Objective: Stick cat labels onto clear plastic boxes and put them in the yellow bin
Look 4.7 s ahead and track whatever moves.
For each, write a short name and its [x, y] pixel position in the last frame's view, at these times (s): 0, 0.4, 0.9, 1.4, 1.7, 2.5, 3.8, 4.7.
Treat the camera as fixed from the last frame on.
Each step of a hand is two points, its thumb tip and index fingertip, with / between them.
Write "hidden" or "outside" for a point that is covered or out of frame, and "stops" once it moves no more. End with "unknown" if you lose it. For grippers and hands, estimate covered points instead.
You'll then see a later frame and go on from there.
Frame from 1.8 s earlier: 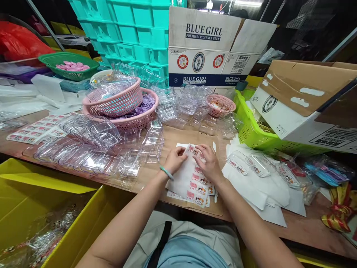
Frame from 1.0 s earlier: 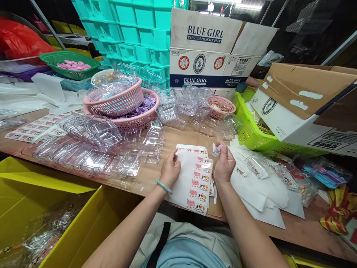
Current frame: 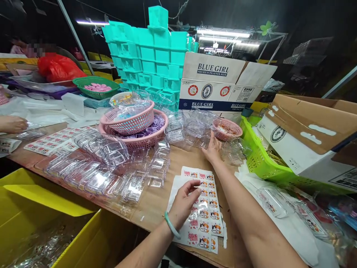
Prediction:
clear plastic box: [205, 141] [202, 179] [190, 194] [196, 196] [195, 199] [193, 202] [196, 199] [223, 220]
cat label sticker: hidden hidden [201, 171] [207, 188] [201, 197] [194, 204] [199, 202] [223, 220]
left hand: [201, 188]/[200, 182] [209, 191]/[204, 163] [183, 180]/[181, 176] [192, 200]/[191, 187] [191, 197]/[192, 188] [190, 199]/[191, 189] [195, 200]/[189, 191] [221, 218]/[215, 203]
right hand: [201, 147]/[212, 131] [208, 188]/[202, 167] [185, 210]/[204, 170] [213, 190]/[212, 188] [203, 201]/[206, 205] [194, 206]/[199, 212] [210, 195]/[216, 190] [244, 236]/[233, 225]

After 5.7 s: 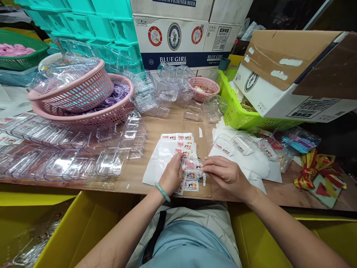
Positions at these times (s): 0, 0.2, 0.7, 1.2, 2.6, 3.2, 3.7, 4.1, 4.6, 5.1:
clear plastic box: [192, 167] [192, 167] [194, 167] [201, 170] [198, 165] [196, 164] stops
cat label sticker: [193, 166] [193, 167] [196, 167] [205, 171] [204, 166] [201, 164] [228, 149] [204, 162] stops
left hand: [178, 171]/[187, 157] [177, 171]/[187, 158] [179, 170]/[186, 159] [201, 183]/[199, 163] [201, 175]/[197, 155] [199, 174]/[197, 154] [197, 173]/[195, 154] [196, 175]/[195, 154] [196, 174]/[195, 154] [197, 170]/[195, 154]
right hand: [210, 170]/[202, 172] [212, 175]/[202, 174] [215, 169]/[212, 157] [211, 167]/[211, 177] [210, 168]/[210, 172] [207, 167]/[208, 166] [223, 158]/[231, 157] [206, 162]/[212, 162] stops

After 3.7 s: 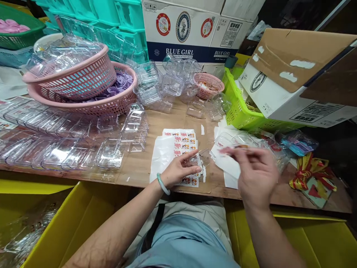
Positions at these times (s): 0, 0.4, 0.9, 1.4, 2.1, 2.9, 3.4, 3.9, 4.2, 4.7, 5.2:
clear plastic box: [199, 159] [198, 160] [199, 160] [199, 160] [199, 160] [202, 162] [202, 162] [203, 161] [201, 162] [207, 165] [220, 172]
cat label sticker: [234, 149] [208, 160] [208, 160] [206, 160] [204, 162] [205, 165] [205, 164] [205, 162] [202, 166] [208, 168] [220, 175]
left hand: [201, 171]/[198, 151] [199, 173]/[198, 152] [199, 172]/[198, 152] [201, 168]/[198, 152] [202, 166]/[200, 153] [205, 167]/[201, 154] [205, 167]/[201, 154] [204, 165]/[200, 154] [203, 169]/[201, 155] [210, 165]/[206, 156] [218, 165]/[217, 159]
right hand: [229, 157]/[236, 157] [210, 160]/[216, 161] [209, 160]/[214, 160] [208, 160]/[213, 161] [211, 161]/[212, 163] [215, 164]/[214, 164] [213, 162]/[212, 163] [222, 160]/[223, 162] [205, 159]/[205, 157] [216, 165]/[216, 152] [233, 172]/[227, 163]

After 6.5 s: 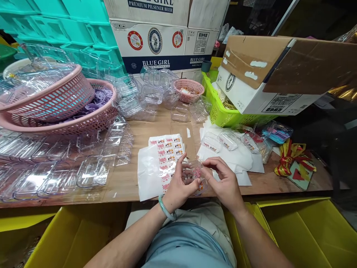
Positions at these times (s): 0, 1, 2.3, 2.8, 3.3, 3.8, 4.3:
left hand: [201, 178]/[186, 154] [202, 180]/[187, 158] [201, 180]/[188, 159] [201, 178]/[189, 158] [201, 179]/[189, 157] [200, 178]/[190, 158] [201, 182]/[191, 160]
right hand: [204, 170]/[203, 165] [201, 169]/[197, 169] [201, 171]/[198, 169] [203, 171]/[203, 174] [203, 168]/[203, 165] [204, 173]/[202, 175] [217, 153]/[218, 147]

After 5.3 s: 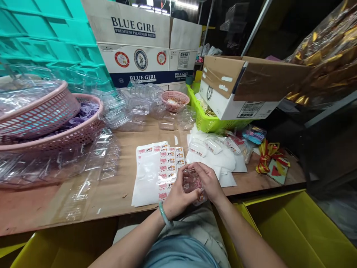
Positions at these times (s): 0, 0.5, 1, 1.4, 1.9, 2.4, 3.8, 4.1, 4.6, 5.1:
sheet of cat labels: [153, 177] [153, 177] [155, 182] [158, 182] [164, 179] [168, 184] [154, 176] stops
clear plastic box: [195, 184] [239, 136] [237, 140] stops
clear plastic box: [167, 125] [167, 125] [167, 125] [167, 125] [167, 125] [167, 125] [163, 124] [154, 129] [149, 162] [152, 170]
cat label sticker: hidden hidden hidden [156, 158] [156, 155] [154, 155] hidden [155, 121] [137, 155] [143, 170]
left hand: [199, 185]/[190, 163] [167, 169]/[159, 154] [157, 155]/[151, 157] [154, 151]/[158, 163] [156, 155]/[158, 160] [156, 158]/[158, 164] [146, 149]/[145, 145] [145, 148]/[137, 139] [143, 165]/[147, 154] [142, 165]/[153, 160]
right hand: [193, 168]/[188, 168] [233, 133]/[237, 126] [215, 141]/[218, 134] [155, 161]/[155, 154] [158, 159]/[157, 153] [160, 157]/[160, 156] [158, 122]/[159, 119] [150, 128]/[159, 119] [154, 152]/[154, 152] [150, 167]/[154, 168]

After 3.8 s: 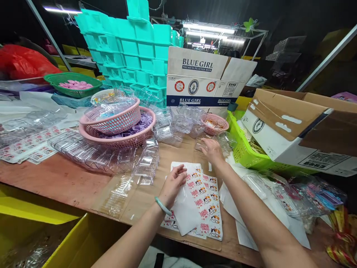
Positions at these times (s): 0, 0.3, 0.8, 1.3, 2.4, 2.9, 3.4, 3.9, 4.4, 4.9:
sheet of cat labels: [191, 203] [191, 203] [191, 203] [191, 203] [191, 203] [191, 203] [196, 218] [191, 214] [200, 215] [193, 199]
clear plastic box: [202, 147] [195, 151] [187, 186] [191, 196] [193, 195] [305, 185] [290, 180] stops
cat label sticker: hidden [206, 149] [191, 181] [192, 198] [196, 200] [302, 184] [289, 178] stops
cat label sticker: hidden hidden hidden hidden hidden hidden [193, 200] [194, 188] [196, 188] [220, 171]
left hand: [190, 172]/[186, 166] [189, 172]/[181, 159] [186, 189]/[187, 177] [184, 189]/[191, 185] [194, 203]/[192, 185] [191, 187]/[189, 171] [183, 179]/[179, 180] [192, 194]/[191, 193] [197, 190]/[197, 199] [187, 178]/[185, 169]
right hand: [200, 146]/[202, 143] [196, 151]/[204, 144] [200, 180]/[199, 179] [193, 194]/[194, 196] [199, 195]/[220, 170] [297, 185]/[316, 183] [207, 191]/[205, 180] [197, 184]/[202, 172] [197, 193]/[193, 190] [227, 175]/[224, 169]

